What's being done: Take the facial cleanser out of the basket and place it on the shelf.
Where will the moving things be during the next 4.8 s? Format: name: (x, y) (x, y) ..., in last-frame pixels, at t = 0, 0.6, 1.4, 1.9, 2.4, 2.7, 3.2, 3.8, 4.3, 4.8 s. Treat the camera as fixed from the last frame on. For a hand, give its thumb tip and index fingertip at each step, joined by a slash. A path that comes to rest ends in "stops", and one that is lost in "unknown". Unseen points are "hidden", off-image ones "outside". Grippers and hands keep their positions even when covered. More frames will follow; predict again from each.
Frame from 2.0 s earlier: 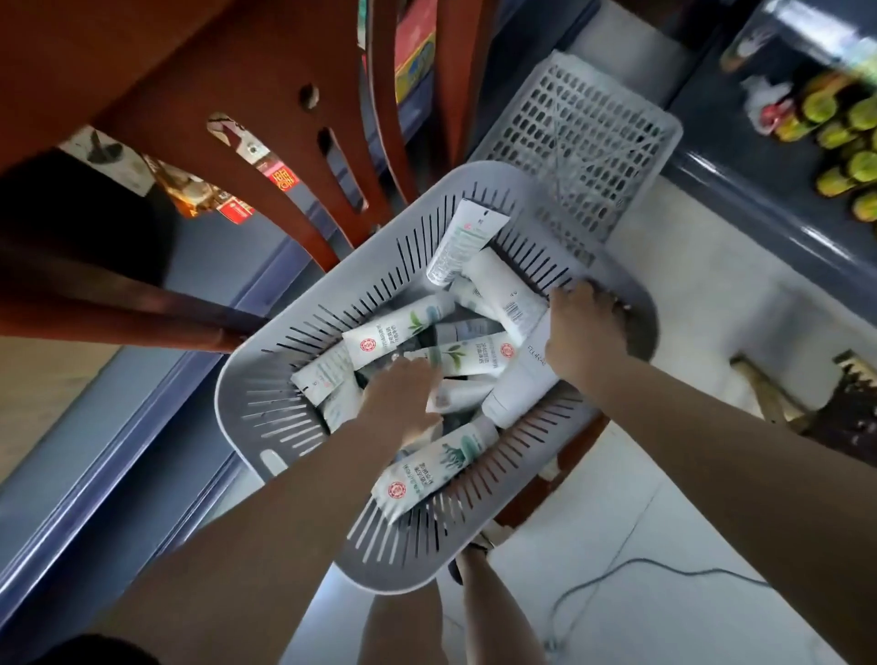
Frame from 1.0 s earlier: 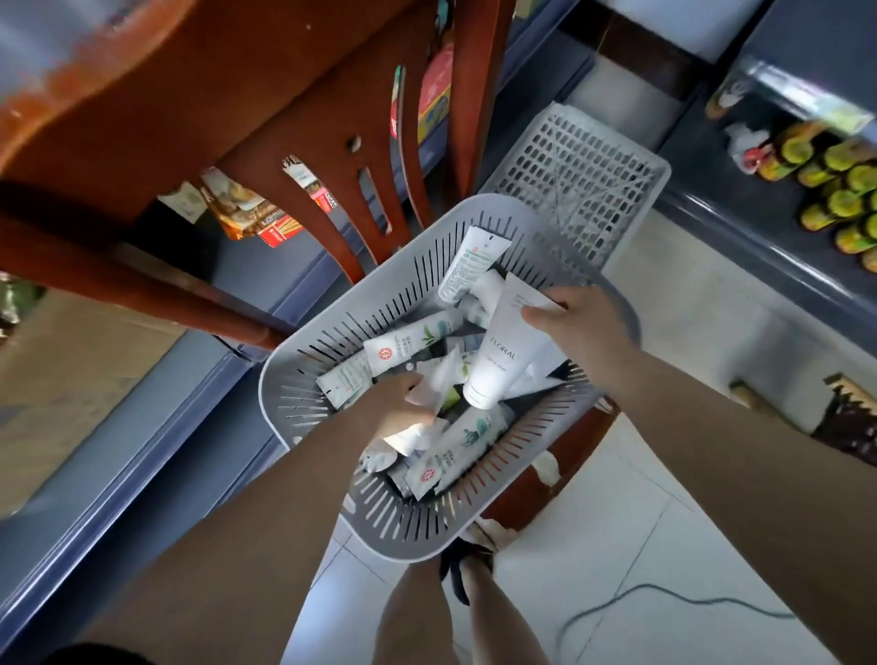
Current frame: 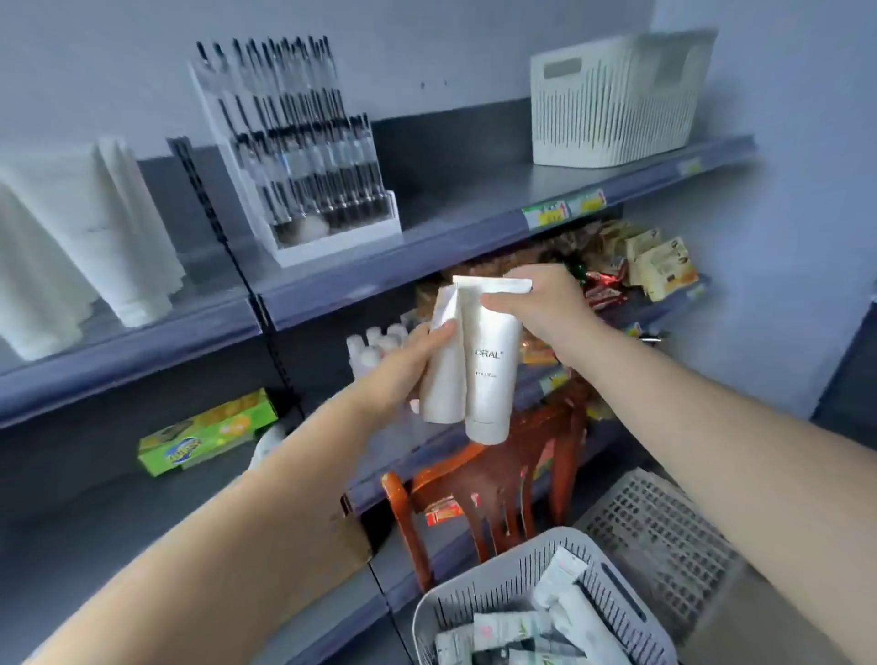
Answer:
white FLORAL cleanser tube: (492, 359) (165, 143) outside outside outside (4, 161) outside (31, 248) (31, 248) hidden
short white cleanser tube with blue print: (444, 357) outside outside outside outside outside outside outside outside outside
left hand: (458, 330)/(462, 335) outside outside outside outside outside outside outside outside outside
right hand: (480, 299)/(496, 307) outside outside outside outside outside outside outside outside outside

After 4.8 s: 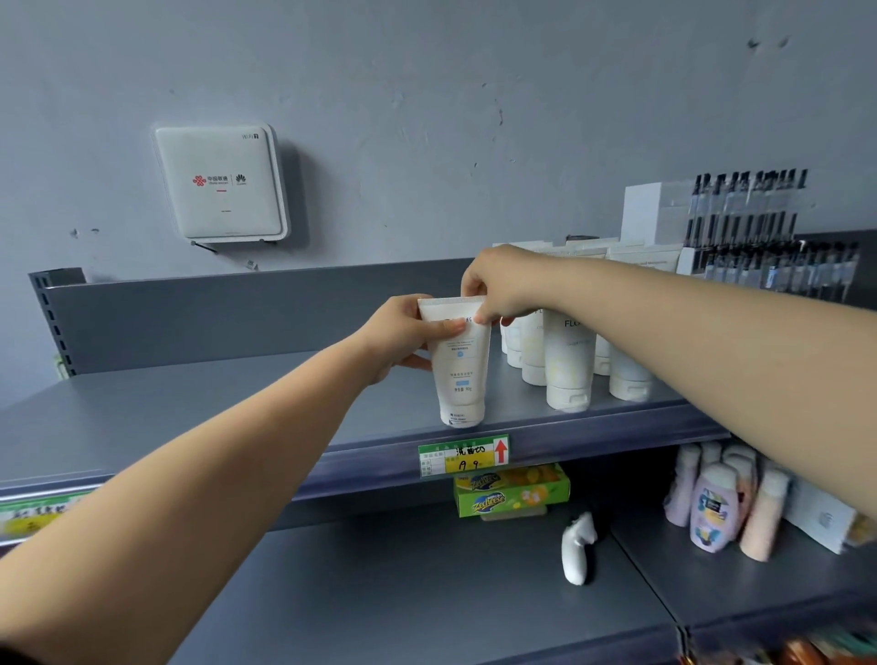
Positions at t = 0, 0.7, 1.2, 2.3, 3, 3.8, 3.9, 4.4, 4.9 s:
left hand: (466, 323)/(461, 315) (539, 357)/(531, 321) outside outside outside outside outside outside outside/(873, 328)
right hand: (478, 319)/(469, 313) (638, 334)/(641, 326) outside outside outside outside outside outside outside

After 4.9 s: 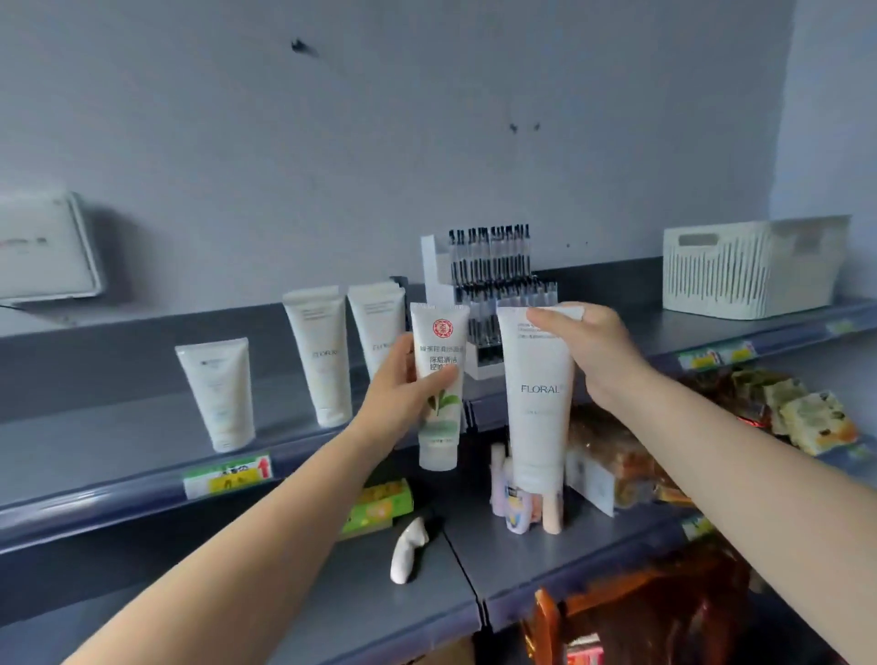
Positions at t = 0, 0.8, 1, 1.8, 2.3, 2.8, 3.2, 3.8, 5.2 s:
white FLORAL cleanser tube: (539, 398) (352, 219) (335, 208) (363, 257) (362, 286) (360, 283) hidden hidden hidden
green tea cleanser tube with red logo: (440, 387) (230, 216) (220, 216) (246, 244) (253, 263) (232, 273) (126, 256) (50, 383) (68, 397)
left hand: (455, 367)/(444, 342) (247, 203)/(243, 178) (236, 204)/(232, 181) (254, 242)/(253, 223) (260, 261)/(260, 244) (239, 271)/(240, 255) (151, 252)/(149, 232) (106, 376)/(108, 352) (259, 402)/(268, 370)
right hand: (526, 310)/(531, 316) (333, 140)/(342, 146) (320, 135)/(332, 142) (349, 215)/(356, 213) (358, 282)/(360, 282) (339, 246)/(354, 254) (148, 220)/(163, 216) (85, 332)/(88, 329) (272, 359)/(284, 344)

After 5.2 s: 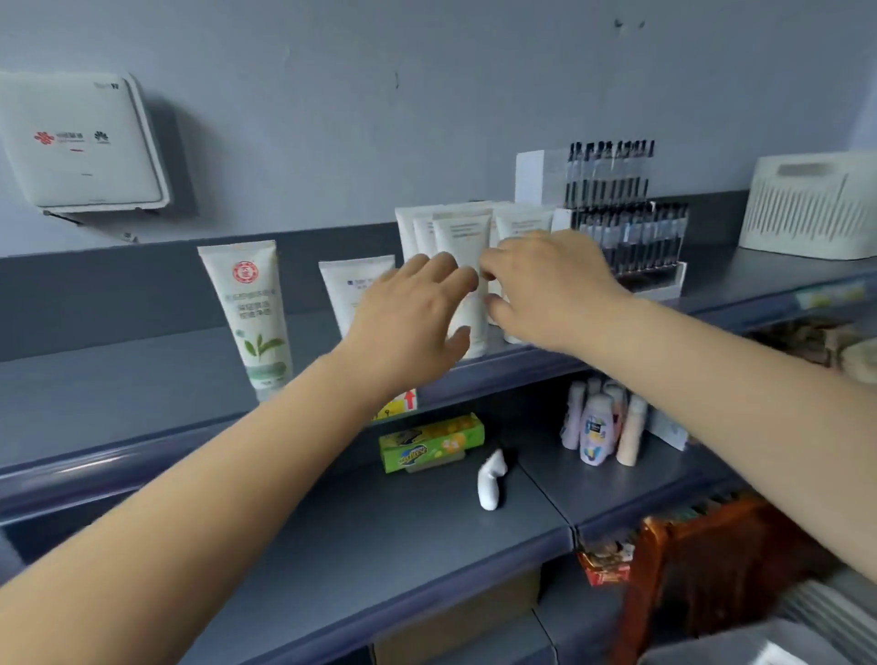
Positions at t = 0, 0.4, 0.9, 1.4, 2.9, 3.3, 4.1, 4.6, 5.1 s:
green tea cleanser tube with red logo: hidden outside outside outside outside outside (779, 479) (495, 354) (162, 201)
green tea cleanser tube with red logo: hidden outside outside outside outside outside outside (626, 338) (314, 191)
left hand: (459, 331)/(460, 295) (672, 478)/(674, 445) (780, 648)/(784, 612) outside/(749, 660) outside (798, 627)/(808, 634) (764, 401)/(778, 418) (489, 232)/(489, 250) (147, 44)/(142, 67)
right hand: (479, 280)/(480, 265) (739, 478)/(729, 448) outside outside outside outside (858, 385)/outside (577, 219)/(595, 235) (307, 58)/(321, 82)

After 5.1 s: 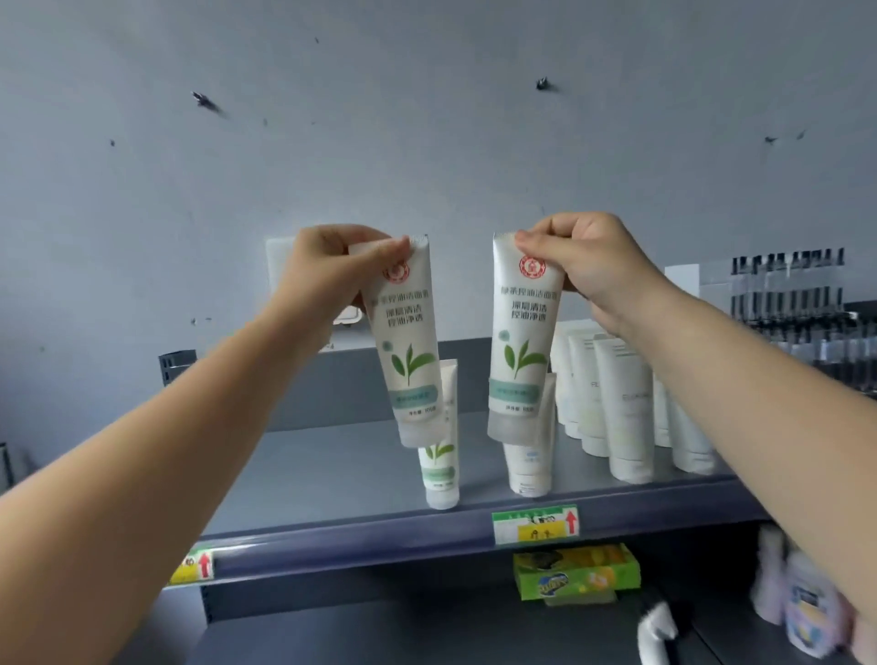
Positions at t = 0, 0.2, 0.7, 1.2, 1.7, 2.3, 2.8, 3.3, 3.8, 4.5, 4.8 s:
green tea cleanser tube with red logo: (406, 341) (378, 290) (398, 286) (421, 359) (431, 365) (430, 362) (434, 363) (439, 382) (439, 382) (439, 382) hidden
green tea cleanser tube with red logo: (522, 337) (498, 297) (483, 289) (462, 324) (455, 345) (440, 349) (438, 351) (432, 373) (432, 373) (432, 373) hidden
left hand: (409, 240)/(405, 254) (381, 197)/(377, 212) (395, 218)/(394, 228) (433, 324)/(432, 329) (444, 356)/(443, 361) (432, 372)/(427, 375) (433, 370)/(426, 373) (408, 309)/(406, 315) (462, 300)/(453, 280) (789, 407)/(758, 374) outside
right hand: (508, 233)/(520, 251) (484, 206)/(496, 220) (463, 224)/(472, 231) (447, 274)/(451, 278) (442, 307)/(444, 310) (431, 339)/(431, 341) (427, 347)/(427, 349) (437, 294)/(444, 299) (493, 301)/(500, 294) (828, 390)/(827, 369) outside

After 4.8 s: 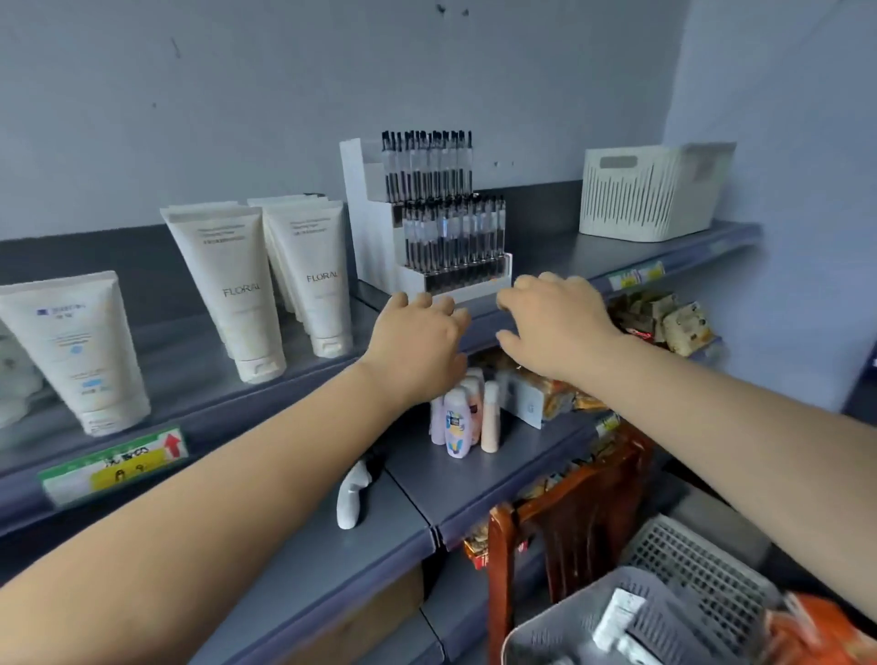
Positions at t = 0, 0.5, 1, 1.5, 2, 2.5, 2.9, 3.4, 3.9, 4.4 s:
green tea cleanser tube with red logo: (618, 618) (618, 618) (618, 618) (618, 618) (620, 621) outside outside outside outside (680, 637)
green tea cleanser tube with red logo: (639, 651) (639, 651) (639, 651) (639, 651) (639, 651) (639, 651) (639, 651) outside outside (631, 629)
left hand: (468, 347)/(461, 312) (562, 429)/(562, 402) (596, 552)/(598, 546) (602, 637)/(598, 629) outside/(608, 641) outside/(621, 651) outside outside/(651, 651) outside (631, 630)/(639, 639)
right hand: (492, 319)/(498, 297) (582, 430)/(586, 410) (647, 569)/(646, 567) outside outside outside outside outside outside (678, 627)/(679, 620)

